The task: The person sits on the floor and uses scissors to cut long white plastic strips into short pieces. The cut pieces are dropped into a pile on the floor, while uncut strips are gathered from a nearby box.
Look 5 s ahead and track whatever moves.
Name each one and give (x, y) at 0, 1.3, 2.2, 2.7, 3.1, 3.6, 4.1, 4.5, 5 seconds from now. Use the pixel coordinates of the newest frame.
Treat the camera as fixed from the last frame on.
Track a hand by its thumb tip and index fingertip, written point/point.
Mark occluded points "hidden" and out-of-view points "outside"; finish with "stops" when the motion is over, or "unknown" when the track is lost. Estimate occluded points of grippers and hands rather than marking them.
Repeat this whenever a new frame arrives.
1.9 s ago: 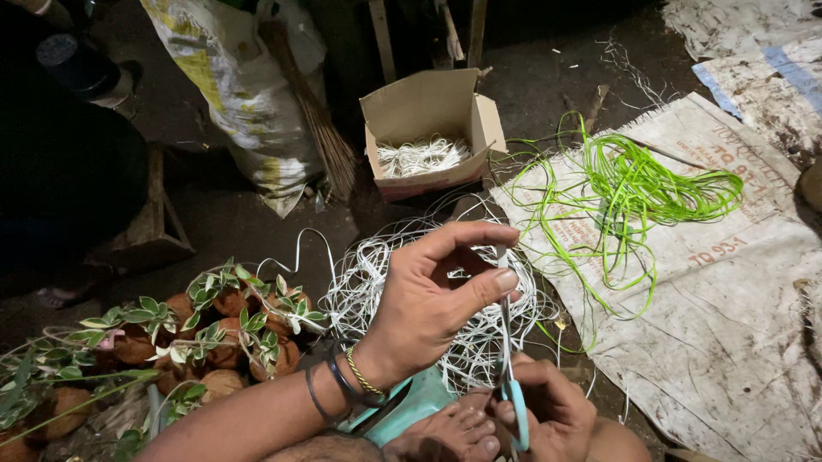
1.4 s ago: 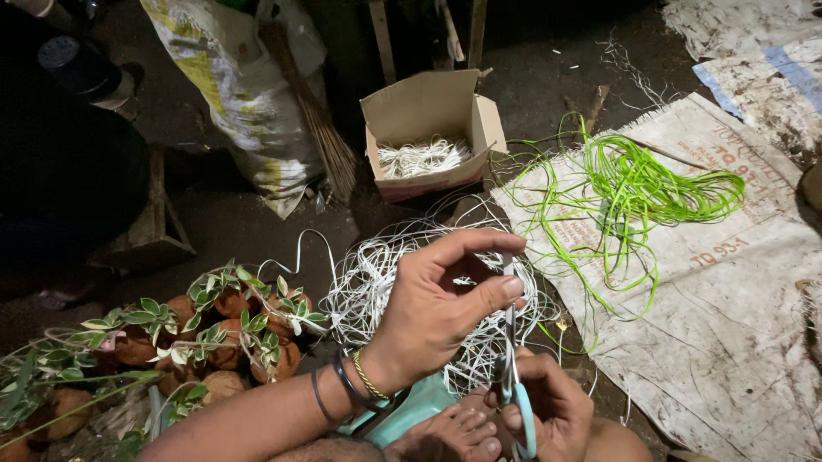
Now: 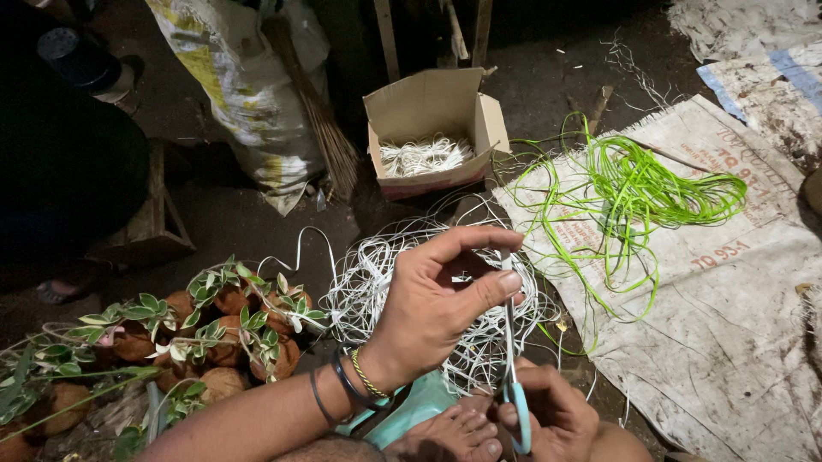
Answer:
long white plastic strip: (507, 267) (498, 261) (492, 254) (508, 267) (494, 254) (505, 264) (512, 271) (504, 264) (511, 272)
left hand: (514, 283)/(517, 243) (504, 275)/(506, 235) (499, 259)/(500, 222) (513, 283)/(517, 247) (499, 264)/(502, 225) (513, 279)/(514, 237) (518, 286)/(522, 249) (509, 277)/(513, 240) (518, 287)/(522, 249)

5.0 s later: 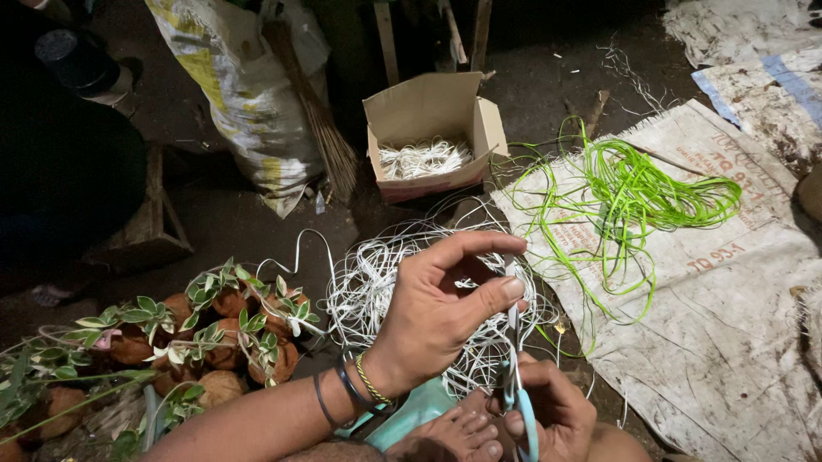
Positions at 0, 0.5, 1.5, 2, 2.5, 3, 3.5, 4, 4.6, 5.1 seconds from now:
long white plastic strip: (511, 272) (504, 263) (502, 258) (512, 272) (510, 271) (511, 270) (509, 267) (508, 266) (507, 264) (500, 259)
left hand: (518, 287)/(521, 249) (509, 277)/(513, 237) (508, 270)/(509, 230) (519, 288)/(523, 250) (518, 287)/(522, 248) (516, 287)/(520, 247) (515, 284)/(519, 243) (517, 283)/(519, 240) (514, 278)/(518, 237) (508, 271)/(510, 231)

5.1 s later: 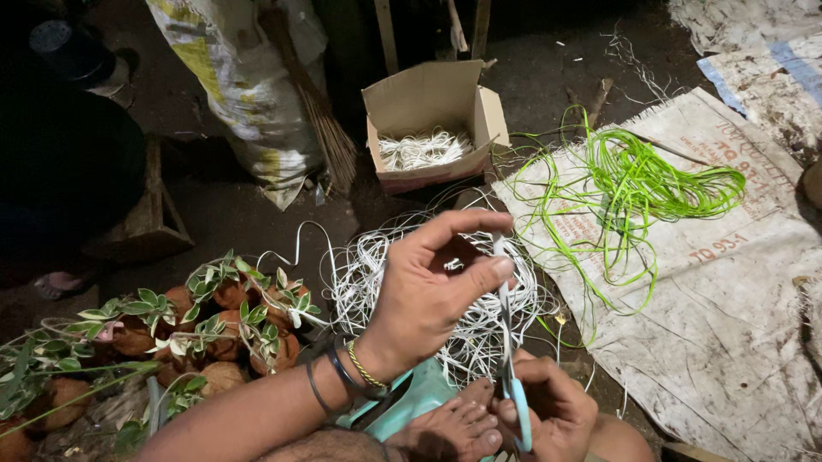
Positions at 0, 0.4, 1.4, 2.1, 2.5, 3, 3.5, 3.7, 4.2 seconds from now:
left hand: (508, 264)/(510, 224) (517, 277)/(519, 235) (521, 285)/(520, 240) (510, 269)/(513, 226) (515, 275)/(516, 230) (499, 257)/(498, 213) (517, 277)/(517, 231) (515, 277)/(514, 229) (517, 281)/(520, 238)

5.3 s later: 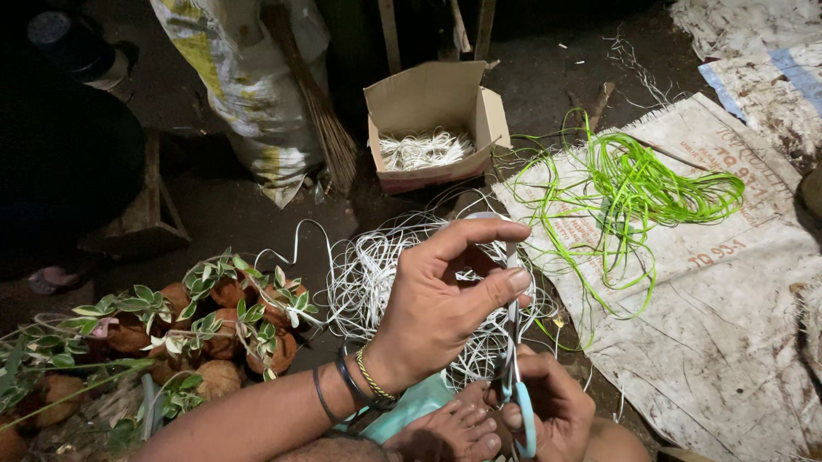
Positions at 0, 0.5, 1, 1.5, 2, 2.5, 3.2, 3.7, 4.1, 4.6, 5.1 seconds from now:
long white plastic strip: (514, 262) (500, 248) (514, 264) (506, 260) (515, 262) (503, 249) (512, 262) stops
left hand: (524, 279)/(527, 239) (508, 260)/(509, 219) (524, 279)/(527, 240) (518, 274)/(518, 233) (526, 282)/(526, 236) (516, 263)/(518, 220) (526, 278)/(527, 237) (521, 277)/(526, 236) (526, 280)/(529, 240) (519, 273)/(523, 229) (523, 279)/(525, 235)

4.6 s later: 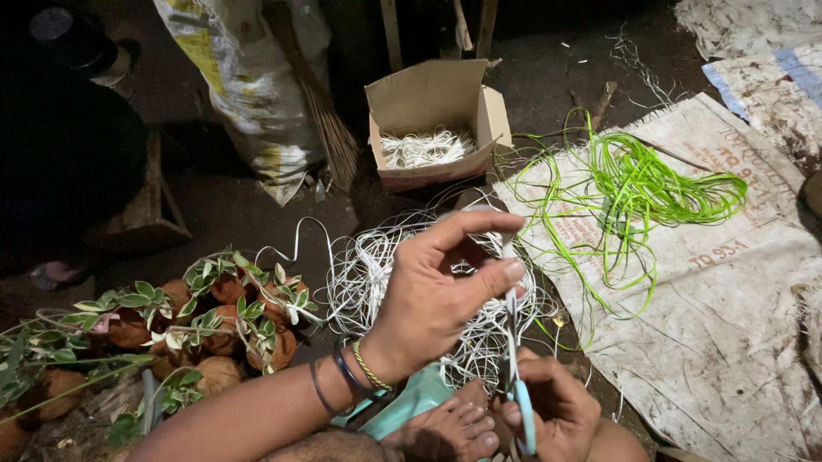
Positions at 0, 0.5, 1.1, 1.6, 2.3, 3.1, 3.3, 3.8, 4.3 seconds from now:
scissors with light blue handles: (515, 377) (518, 377) (522, 381) (515, 379) (520, 377) (532, 374) (557, 342) (517, 301) (564, 299)
long white plastic strip: (509, 254) (514, 258) (518, 260) (509, 251) (517, 256) (501, 250) (488, 264) (430, 189) (486, 140)
left hand: (520, 271)/(524, 226) (524, 277)/(526, 232) (529, 281)/(531, 234) (522, 266)/(524, 221) (528, 276)/(529, 228) (508, 257)/(513, 215) (500, 250)/(506, 227) (351, 50)/(362, 38) (356, 124)/(358, 113)
right hand: (509, 403)/(511, 380) (508, 398)/(511, 379) (516, 405)/(513, 375) (509, 400)/(512, 382) (514, 401)/(513, 376) (522, 397)/(514, 357) (526, 357)/(534, 333) (513, 315)/(514, 316) (555, 318)/(555, 319)

